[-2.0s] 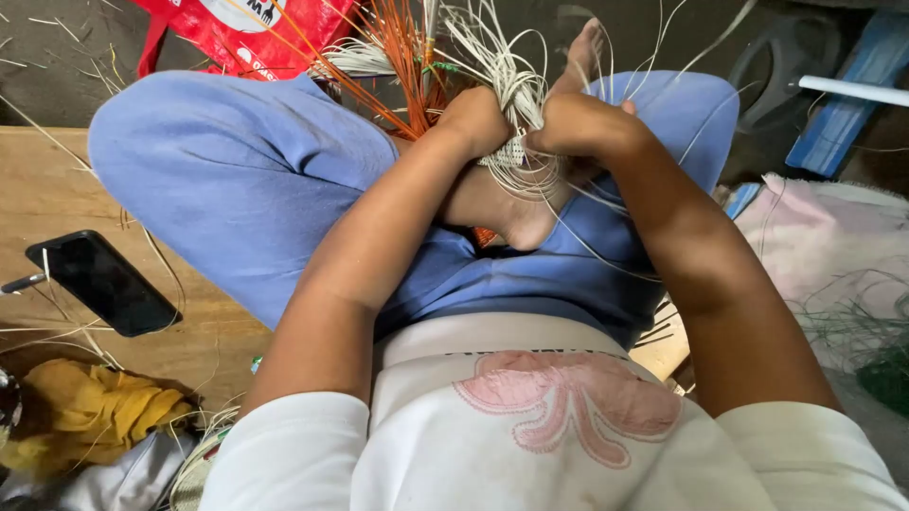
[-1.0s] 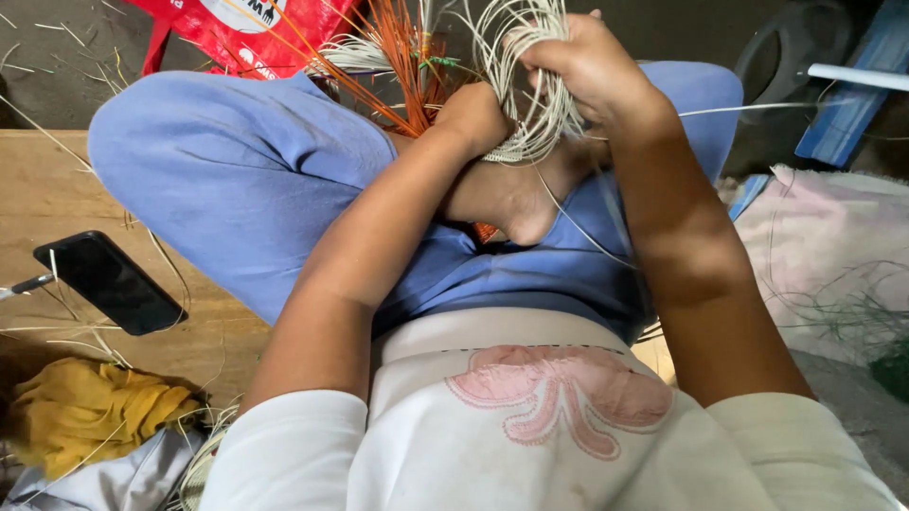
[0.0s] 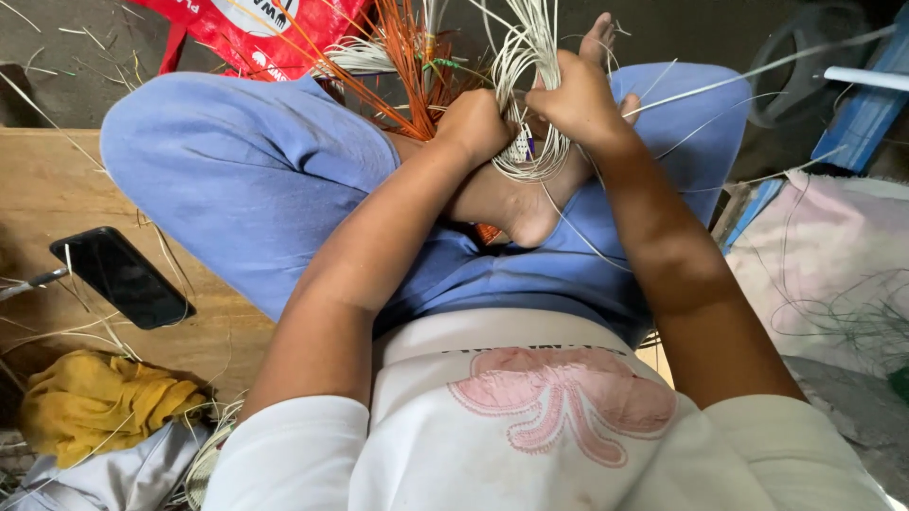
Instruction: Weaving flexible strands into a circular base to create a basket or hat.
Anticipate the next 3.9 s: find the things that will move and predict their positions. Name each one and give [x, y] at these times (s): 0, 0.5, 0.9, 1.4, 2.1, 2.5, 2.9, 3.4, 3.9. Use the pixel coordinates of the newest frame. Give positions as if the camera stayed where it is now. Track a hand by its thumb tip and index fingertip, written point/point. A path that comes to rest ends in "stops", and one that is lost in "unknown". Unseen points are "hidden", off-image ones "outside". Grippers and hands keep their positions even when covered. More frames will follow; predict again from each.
left hand: [509, 129]/[501, 126] [526, 117]/[508, 107] [519, 123]/[507, 115] [516, 126]/[509, 117] [515, 116]/[512, 115] [516, 119]/[514, 120] [520, 117]/[515, 120] [522, 125]/[511, 117] [533, 109]/[499, 115]
right hand: [531, 98]/[543, 94] [528, 100]/[520, 87] [526, 129]/[518, 107] [522, 131]/[523, 108] [539, 72]/[549, 62] [506, 160]/[550, 160] [521, 145]/[533, 126] [530, 48]/[531, 50] [552, 92]/[574, 92]

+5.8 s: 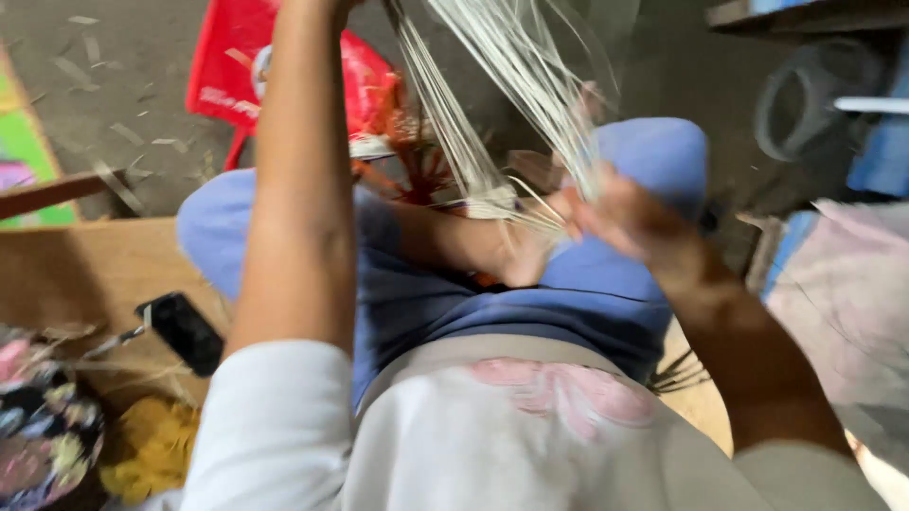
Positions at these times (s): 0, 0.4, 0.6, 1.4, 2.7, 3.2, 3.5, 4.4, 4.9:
partly woven cream and orange straw hat: [452, 192] [456, 204] [453, 212] [492, 182] [571, 367] [548, 353] [546, 356] [551, 362] [558, 375]
left hand: [379, 7]/outside [452, 89]/[448, 39] [503, 187]/[505, 145] [570, 360]/[588, 335] [614, 439]/[607, 434] [580, 412]/[571, 412] [580, 424]/[570, 424] [587, 438]/[570, 434] [590, 457]/[576, 450]
right hand: [583, 219]/[573, 209] [717, 291]/[716, 291] [690, 390]/[656, 381] [528, 189]/[527, 173] [714, 417]/[732, 400] [692, 394]/[693, 390] [661, 416]/[674, 408] [690, 418]/[696, 404] [694, 437]/[703, 426]

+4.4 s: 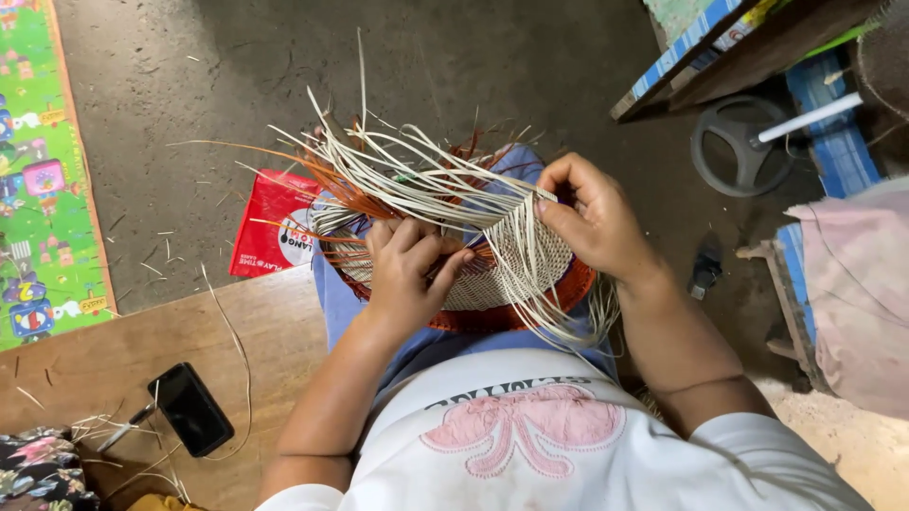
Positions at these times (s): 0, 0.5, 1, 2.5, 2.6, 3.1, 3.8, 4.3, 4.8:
partly woven cream and orange straw hat: [457, 244] [460, 245] [457, 235] [442, 227] [441, 225] [444, 229] [455, 232] stops
left hand: [471, 253]/[456, 253] [469, 257]/[458, 256] [469, 248]/[457, 246] [451, 234]/[443, 232] [449, 232]/[440, 231] [450, 232]/[441, 231] [458, 232]/[448, 232] [461, 230]/[452, 230] [462, 219]/[452, 219]
right hand: [536, 202]/[537, 193] [535, 205]/[535, 193] [538, 203]/[536, 188] [517, 168]/[517, 166] [516, 175]/[516, 166] [518, 181]/[512, 166] [520, 199]/[524, 194] [528, 209]/[539, 205] [549, 252]/[555, 245]

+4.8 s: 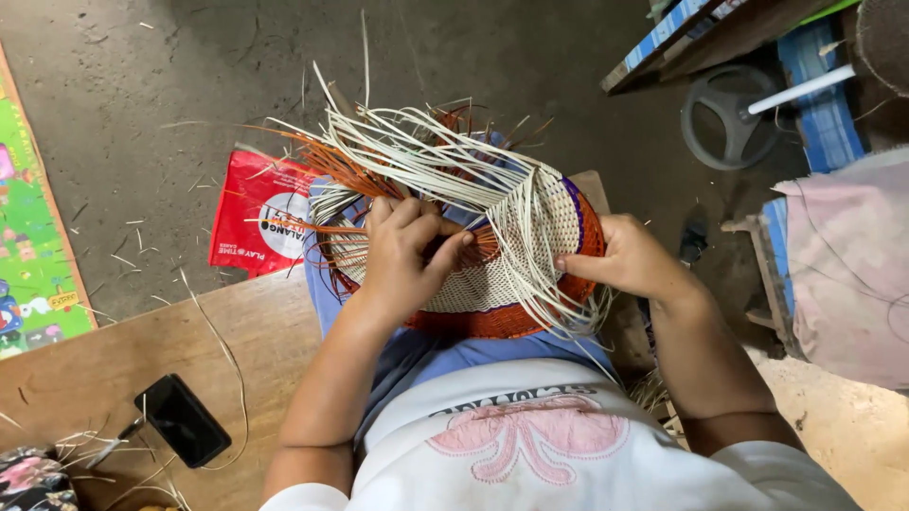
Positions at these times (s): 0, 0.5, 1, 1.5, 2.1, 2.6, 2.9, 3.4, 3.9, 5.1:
left hand: [468, 236]/[457, 236] [461, 235]/[452, 236] [469, 238]/[460, 239] [472, 241]/[462, 245] [475, 250]/[464, 251] stops
right hand: [558, 266]/[564, 258] [519, 190]/[524, 178] [529, 199]/[537, 192] [532, 191]/[533, 183] [535, 199]/[548, 196] [551, 205]/[567, 165] [540, 221]/[542, 160] [557, 208]/[546, 148] [529, 205]/[518, 196] [524, 209]/[512, 148]

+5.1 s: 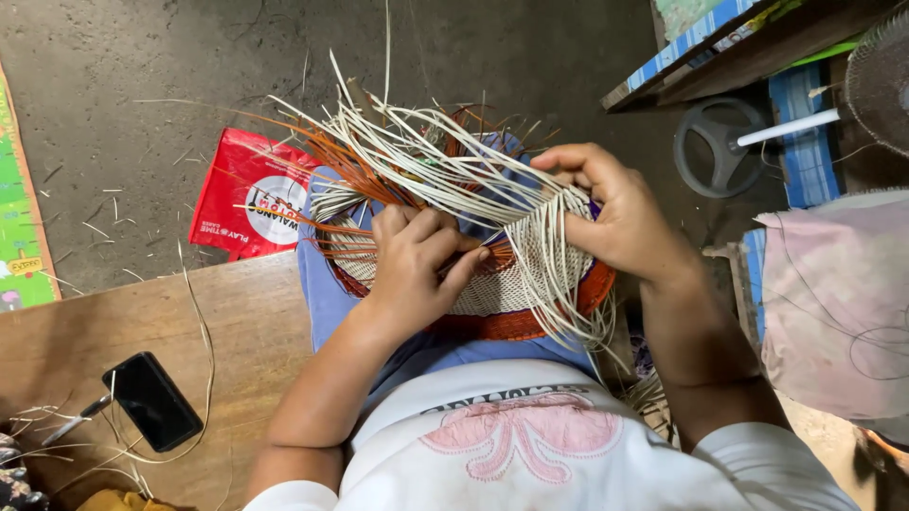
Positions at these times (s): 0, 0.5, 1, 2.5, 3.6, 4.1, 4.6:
partly woven cream and orange straw hat: [469, 241] [470, 236] [463, 210] [431, 209] [457, 114] [308, 164] [363, 227]
left hand: [489, 254]/[476, 253] [491, 243]/[477, 241] [432, 234]/[421, 236] [488, 206]/[472, 205] unknown
right hand: [539, 215]/[534, 153] [581, 178]/[557, 153] [568, 129]/[557, 123] [560, 192]/[549, 166] [599, 81]/[608, 70] [424, 150]/[419, 139] [417, 216]/[413, 212]

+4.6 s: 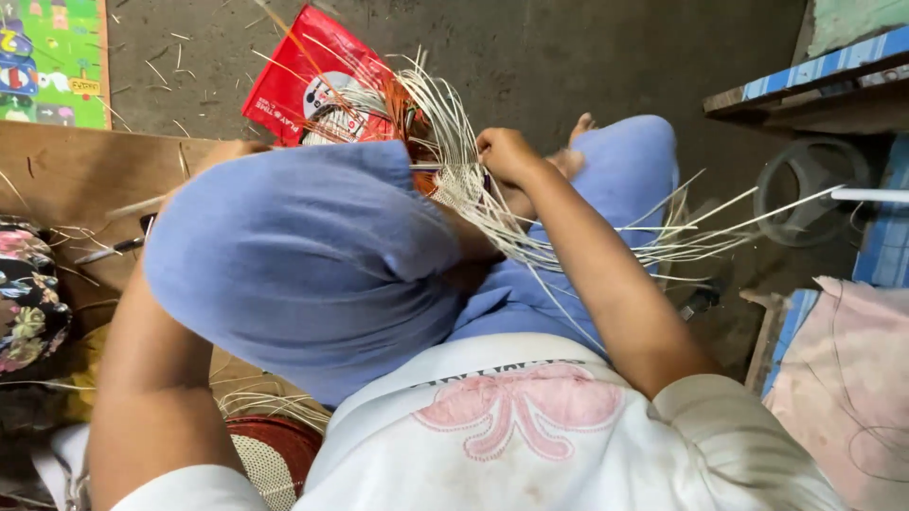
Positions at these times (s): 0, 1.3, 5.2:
partly woven cream and orange straw hat: [419, 149] [422, 135] [446, 135]
left hand: [294, 170]/[294, 167] [175, 106]/[163, 82] [506, 175]/[505, 177]
right hand: [477, 156]/[475, 150] [497, 163]/[503, 129] [579, 62]/[564, 49]

